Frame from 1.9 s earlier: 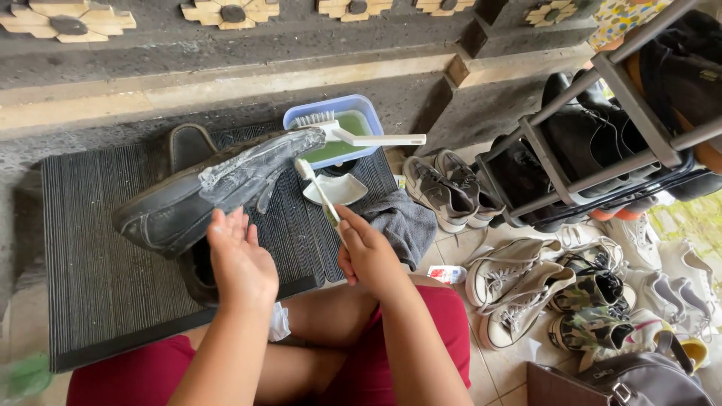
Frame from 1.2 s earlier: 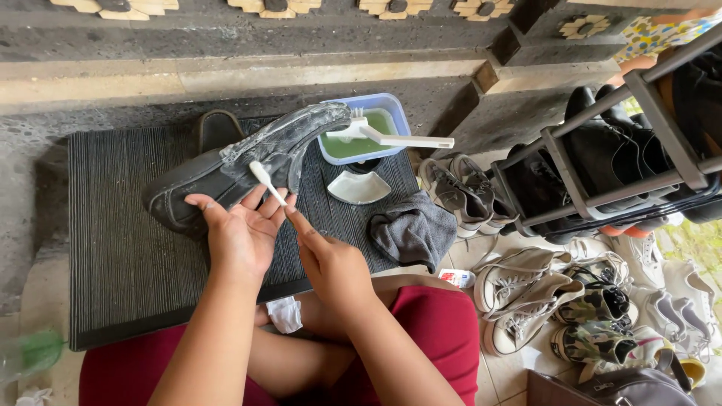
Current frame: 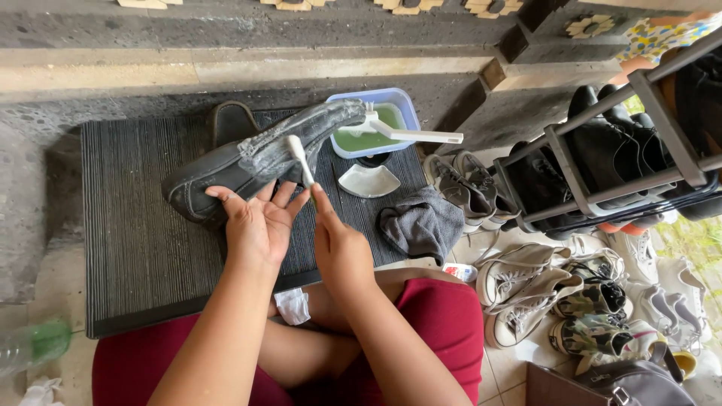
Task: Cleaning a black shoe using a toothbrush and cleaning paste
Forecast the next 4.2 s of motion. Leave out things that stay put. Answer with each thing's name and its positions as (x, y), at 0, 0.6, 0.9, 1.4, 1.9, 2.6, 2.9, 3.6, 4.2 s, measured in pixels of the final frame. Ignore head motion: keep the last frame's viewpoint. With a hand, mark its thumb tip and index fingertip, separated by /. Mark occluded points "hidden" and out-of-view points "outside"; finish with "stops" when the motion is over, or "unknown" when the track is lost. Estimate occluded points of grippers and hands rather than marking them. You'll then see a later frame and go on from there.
white and green toothbrush: (308, 177) (280, 196) (308, 186) (273, 192) (281, 178) (267, 205) (298, 192) (298, 177) (268, 189)
left hand: (219, 192)/(258, 167) (214, 188)/(259, 159) (215, 190)/(258, 162) (213, 185)/(268, 166) (228, 192)/(262, 166) (211, 193)/(263, 168) (173, 213)/(223, 177) (178, 204)/(227, 178) (186, 205)/(235, 182)
right hand: (319, 223)/(314, 187) (294, 245)/(287, 212) (312, 236)/(309, 195) (290, 238)/(282, 205) (297, 224)/(292, 193) (286, 251)/(276, 223) (310, 239)/(304, 207) (315, 226)/(307, 191) (288, 239)/(277, 204)

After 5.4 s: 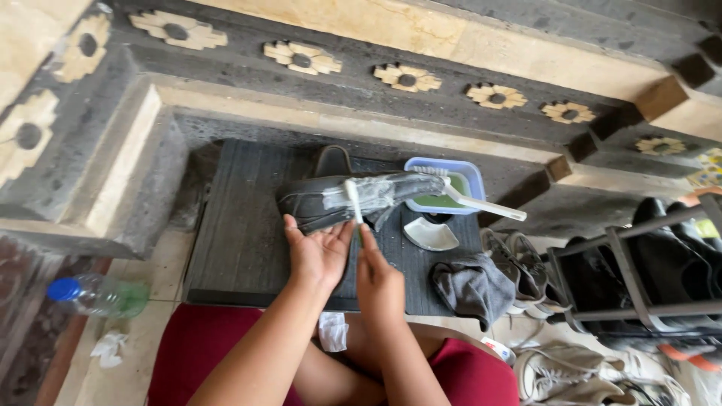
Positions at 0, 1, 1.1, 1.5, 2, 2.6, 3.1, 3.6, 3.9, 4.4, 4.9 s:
white and green toothbrush: (358, 212) (343, 232) (358, 226) (358, 227) (337, 236) (379, 233) (336, 234) (356, 224) (351, 222) (351, 230) (328, 229)
right hand: (363, 257)/(365, 228) (349, 279)/(348, 249) (361, 274)/(360, 245) (364, 274)/(363, 246) (348, 281)/(346, 251) (376, 278)/(376, 255) (344, 280)/(340, 256) (367, 270)/(362, 245) (360, 267)/(358, 240) (358, 277)/(356, 249) (337, 276)/(333, 247)

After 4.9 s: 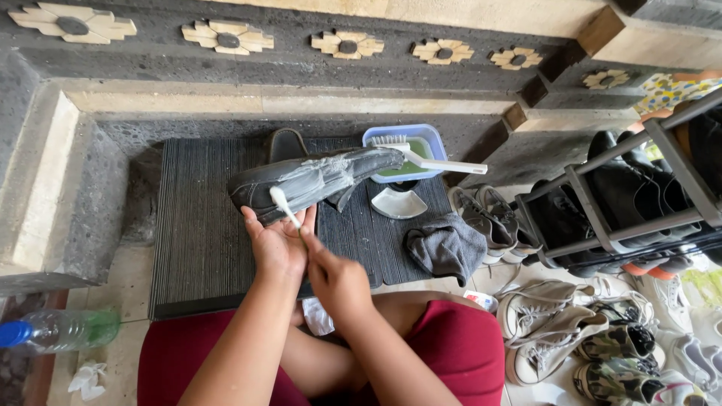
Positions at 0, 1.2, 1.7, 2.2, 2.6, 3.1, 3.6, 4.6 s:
black leather shoe with white paste: (310, 180) (312, 179) (315, 178) (315, 177) (317, 178) (316, 188) (317, 199) (320, 193)
white and green toothbrush: (292, 217) (309, 199) (291, 224) (300, 206) (311, 203) (288, 233) (293, 238) (293, 224)
left hand: (243, 205)/(278, 189) (243, 204)/(278, 188) (250, 207)/(287, 190) (258, 208)/(289, 194) (252, 205)/(288, 186) (226, 234)/(251, 217) (228, 211)/(278, 206) (255, 234)/(297, 221)
right hand: (310, 262)/(301, 234) (329, 242)/(320, 217) (314, 265)/(306, 252) (325, 248)/(315, 226) (334, 246)/(325, 223) (319, 257)/(309, 239) (323, 269)/(307, 241) (312, 260)/(308, 256)

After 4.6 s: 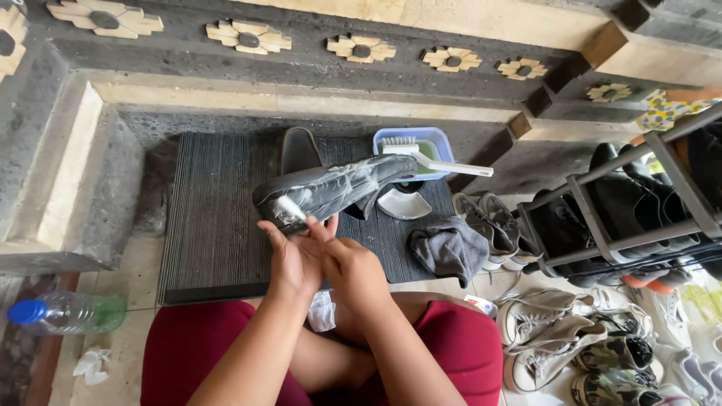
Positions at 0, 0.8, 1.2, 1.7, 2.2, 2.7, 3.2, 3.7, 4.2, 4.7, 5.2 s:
white and green toothbrush: (302, 217) (315, 213) (311, 213) (332, 210) (343, 208) (334, 216) (385, 187) (352, 200) (333, 203) (345, 188) (326, 188)
left hand: (264, 226)/(304, 215) (259, 212)/(305, 201) (265, 218)/(307, 208) (263, 218)/(301, 200) (261, 214)/(297, 194) (263, 217)/(295, 199) (259, 216)/(297, 196) stops
right hand: (319, 252)/(315, 248) (337, 248)/(326, 224) (332, 248)/(321, 222) (349, 249)/(338, 224) (353, 252)/(348, 222) (344, 260)/(340, 236) (387, 223)/(389, 193) (360, 243)/(359, 210) (345, 247)/(340, 212) (354, 228)/(352, 193) (338, 230)/(333, 196)

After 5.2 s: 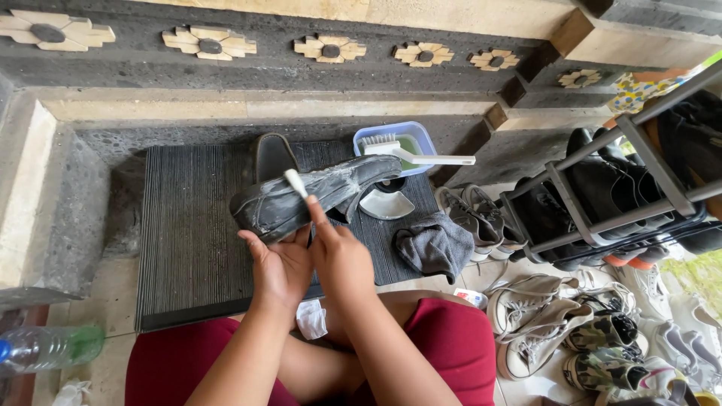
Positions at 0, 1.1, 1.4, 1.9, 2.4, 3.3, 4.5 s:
white and green toothbrush: (303, 194) (319, 190) (294, 212) (293, 206) (298, 203) (340, 194) (292, 246)
right hand: (319, 236)/(310, 202) (332, 229)/(325, 195) (311, 252)/(301, 225) (312, 247)/(302, 221) (317, 241)/(305, 211) (350, 233)/(344, 201) (316, 274)/(303, 256)

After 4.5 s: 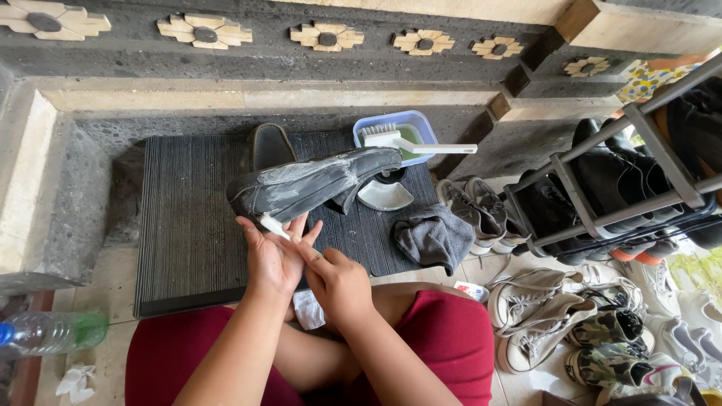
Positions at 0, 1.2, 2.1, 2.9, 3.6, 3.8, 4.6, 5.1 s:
black leather shoe with white paste: (309, 183) (309, 184) (308, 184) (308, 184) (307, 194) (306, 194) (287, 201) (285, 205)
white and green toothbrush: (288, 237) (307, 228) (317, 222) (292, 243) (362, 232) (374, 228) (409, 214) (418, 210)
small white fan-shaped dish: (386, 195) (386, 195) (386, 195) (386, 195) (386, 195) (386, 195) (386, 195) (398, 204)
left hand: (234, 219)/(277, 199) (243, 220)/(275, 203) (236, 213)/(276, 192) (235, 216)/(278, 196) (248, 222)/(295, 197) (264, 227)/(303, 209) (387, 226)/(353, 195) (395, 227)/(371, 195)
right hand: (312, 265)/(299, 248) (331, 255)/(323, 246) (338, 252)/(324, 231) (315, 268)/(307, 261) (373, 257)/(374, 231) (382, 252)/(385, 227) (418, 233)/(419, 220) (428, 227)/(426, 214)

